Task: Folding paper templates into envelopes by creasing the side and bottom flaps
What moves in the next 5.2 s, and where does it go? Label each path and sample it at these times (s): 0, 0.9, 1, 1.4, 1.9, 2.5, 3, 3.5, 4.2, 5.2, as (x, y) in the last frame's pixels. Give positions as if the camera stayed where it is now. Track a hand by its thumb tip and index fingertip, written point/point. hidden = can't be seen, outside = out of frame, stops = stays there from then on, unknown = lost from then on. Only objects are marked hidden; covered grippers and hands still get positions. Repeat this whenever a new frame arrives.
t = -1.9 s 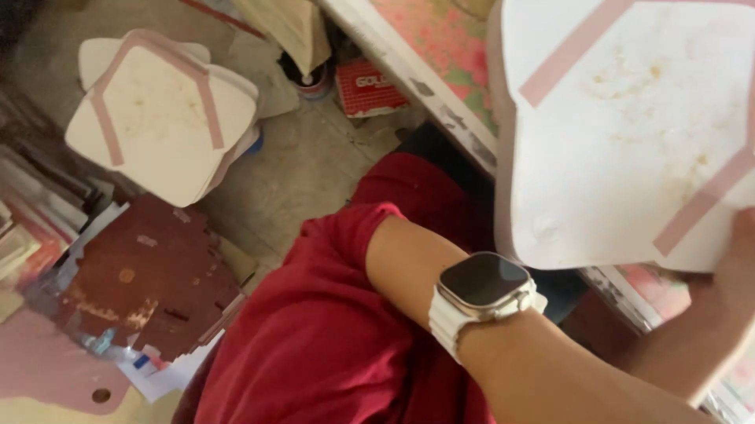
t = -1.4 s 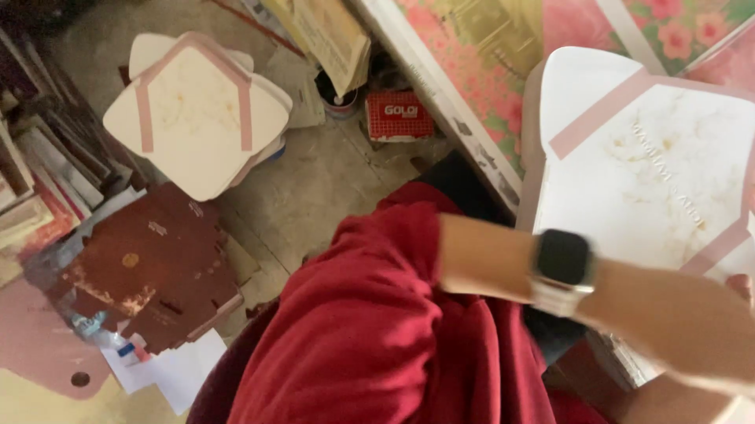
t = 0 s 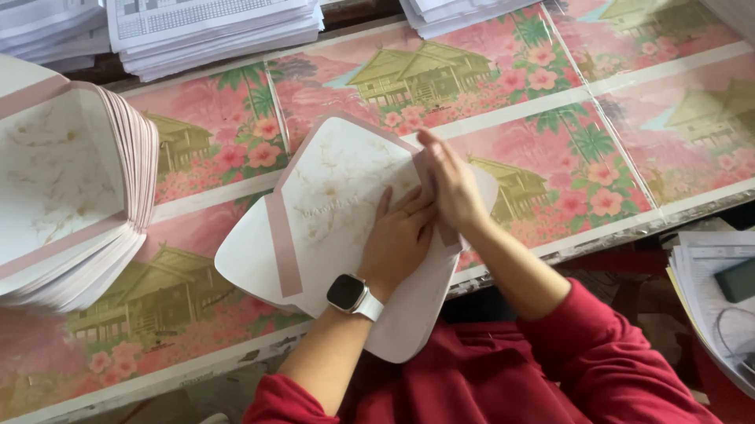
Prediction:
stack of white and pink envelope templates: (356, 233) (355, 225) (352, 224) (353, 224) (351, 225) (353, 229) (352, 228) (335, 228) stops
left hand: (436, 223)/(442, 204) (393, 191)/(383, 202) (394, 194)/(384, 203) (394, 193)/(384, 203) (391, 193)/(383, 201) (393, 195)/(383, 200) (432, 223)/(448, 214) (437, 228)/(444, 207) (398, 182)/(387, 201) (392, 190)/(381, 197)
right hand: (432, 144)/(419, 128) (408, 160)/(405, 162) (412, 165)/(408, 165) (420, 193)/(420, 194) (424, 211)/(431, 221) (446, 251)/(449, 249) (459, 184)/(471, 159) (492, 136)/(474, 140) (404, 184)/(395, 159) (424, 180)/(421, 189)

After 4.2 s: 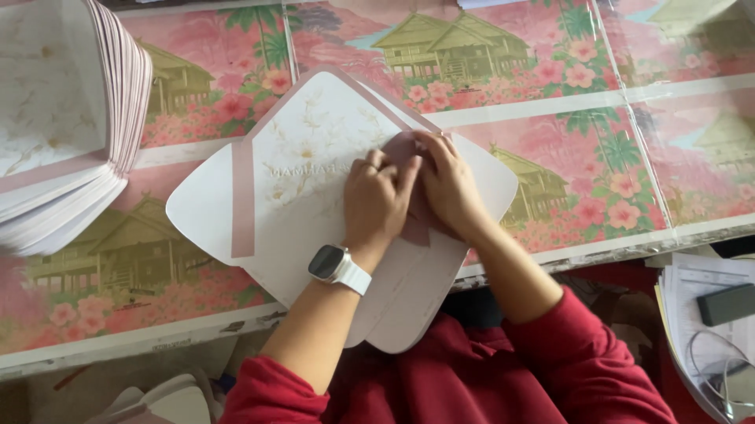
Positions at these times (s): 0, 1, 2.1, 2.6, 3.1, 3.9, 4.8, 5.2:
stack of white and pink envelope templates: (336, 203) (338, 200) (331, 206) (324, 204) (322, 200) (317, 200) (324, 201) (321, 206)
left hand: (420, 162)/(401, 180) (408, 170)/(396, 176) (442, 200)/(438, 198) (447, 207)/(458, 192) (417, 161)/(395, 172) (408, 170)/(395, 179) (408, 169)/(394, 177) (452, 209)/(464, 205)
right hand: (422, 164)/(416, 136) (443, 164)/(438, 173) (476, 176)/(497, 145) (504, 117)/(483, 102) (420, 157)/(421, 119) (442, 172)/(432, 174) (456, 233)/(462, 241) (477, 162)/(495, 135)

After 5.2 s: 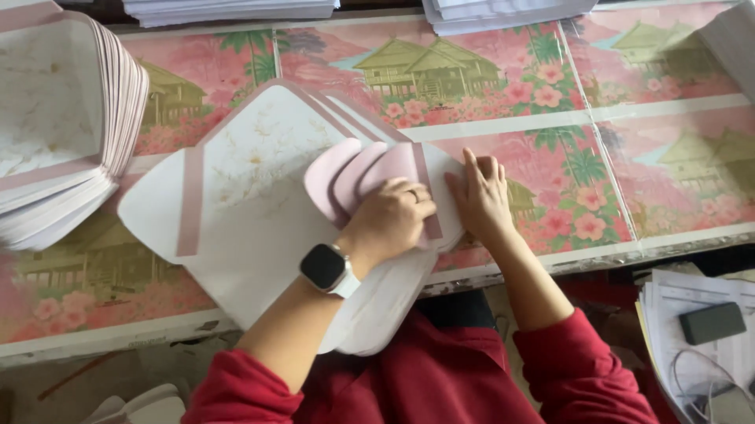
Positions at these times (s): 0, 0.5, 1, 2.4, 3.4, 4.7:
stack of white and pink envelope templates: (301, 212) (289, 209) (285, 206) (284, 199) (289, 206) (286, 208)
left hand: (422, 217)/(434, 214) (420, 220)/(430, 203) (407, 238)/(407, 219) (377, 188)/(367, 192) (425, 220)/(432, 217) (390, 178)/(372, 172)
right hand: (449, 175)/(467, 151) (489, 139)/(476, 139) (406, 149)/(404, 129) (413, 204)/(411, 212) (444, 182)/(460, 154) (406, 151)/(400, 133)

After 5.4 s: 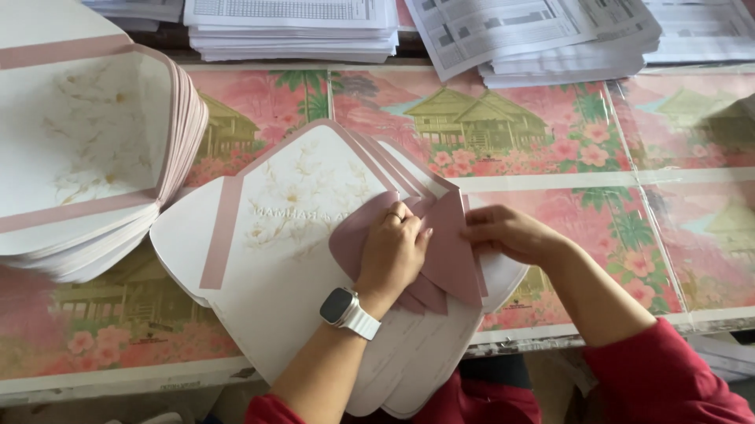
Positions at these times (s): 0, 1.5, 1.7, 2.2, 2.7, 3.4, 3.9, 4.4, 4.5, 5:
stack of white and pink envelope templates: (333, 257) (346, 252) (350, 255) (338, 249) (337, 249) (340, 254) (339, 256) (339, 254) (337, 253) (344, 264)
left hand: (430, 233)/(415, 235) (472, 275)/(479, 259) (467, 270)/(475, 260) (436, 240)/(412, 226) (431, 236)/(417, 240) (430, 235)/(418, 236) (469, 282)/(467, 280) (469, 275)/(476, 262) (467, 272)/(475, 262) (419, 231)/(415, 223)
right hand: (459, 234)/(449, 230) (529, 210)/(522, 200) (522, 197)/(503, 178) (448, 212)/(439, 197) (457, 202)/(454, 204) (472, 311)/(475, 320) (501, 240)/(509, 219) (535, 207)/(510, 190) (509, 204)/(490, 179) (461, 220)/(447, 199)

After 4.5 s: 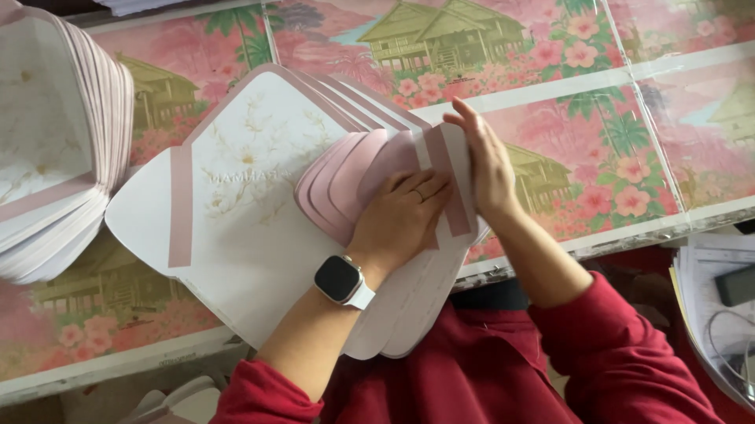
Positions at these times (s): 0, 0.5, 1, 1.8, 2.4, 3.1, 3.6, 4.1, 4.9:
stack of white and pink envelope templates: (302, 208) (317, 219) (331, 208) (328, 211) (315, 216) (300, 210) (302, 211) (299, 209) (304, 216)
left hand: (443, 205)/(451, 193) (385, 170)/(379, 163) (394, 176)/(388, 189) (400, 170)/(392, 173) (434, 218)/(431, 219) (442, 210)/(439, 205) (397, 170)/(381, 175) (401, 173)/(389, 176) (429, 174)/(422, 170)
right hand: (475, 122)/(453, 98) (431, 151)/(414, 131) (435, 128)/(429, 138) (454, 232)/(449, 238) (495, 163)/(489, 148) (441, 132)/(438, 109) (449, 106)/(438, 114) (430, 165)/(429, 172) (472, 175)/(474, 162)

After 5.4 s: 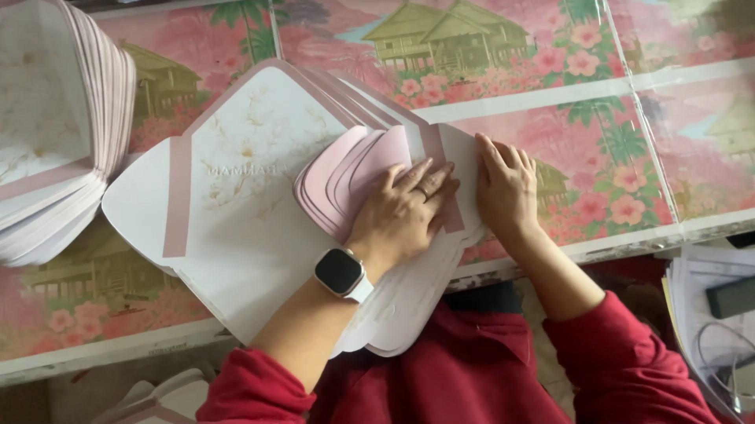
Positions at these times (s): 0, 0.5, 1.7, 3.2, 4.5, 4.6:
left hand: (449, 216)/(455, 187) (435, 211)/(442, 191) (394, 165)/(381, 165) (430, 215)/(432, 201) (399, 168)/(386, 169) (397, 166)/(384, 169)
right hand: (481, 162)/(480, 137) (470, 121)/(452, 103) (441, 183)/(436, 189) (426, 127)/(418, 96) (437, 201)/(439, 209) (440, 219)/(438, 226)

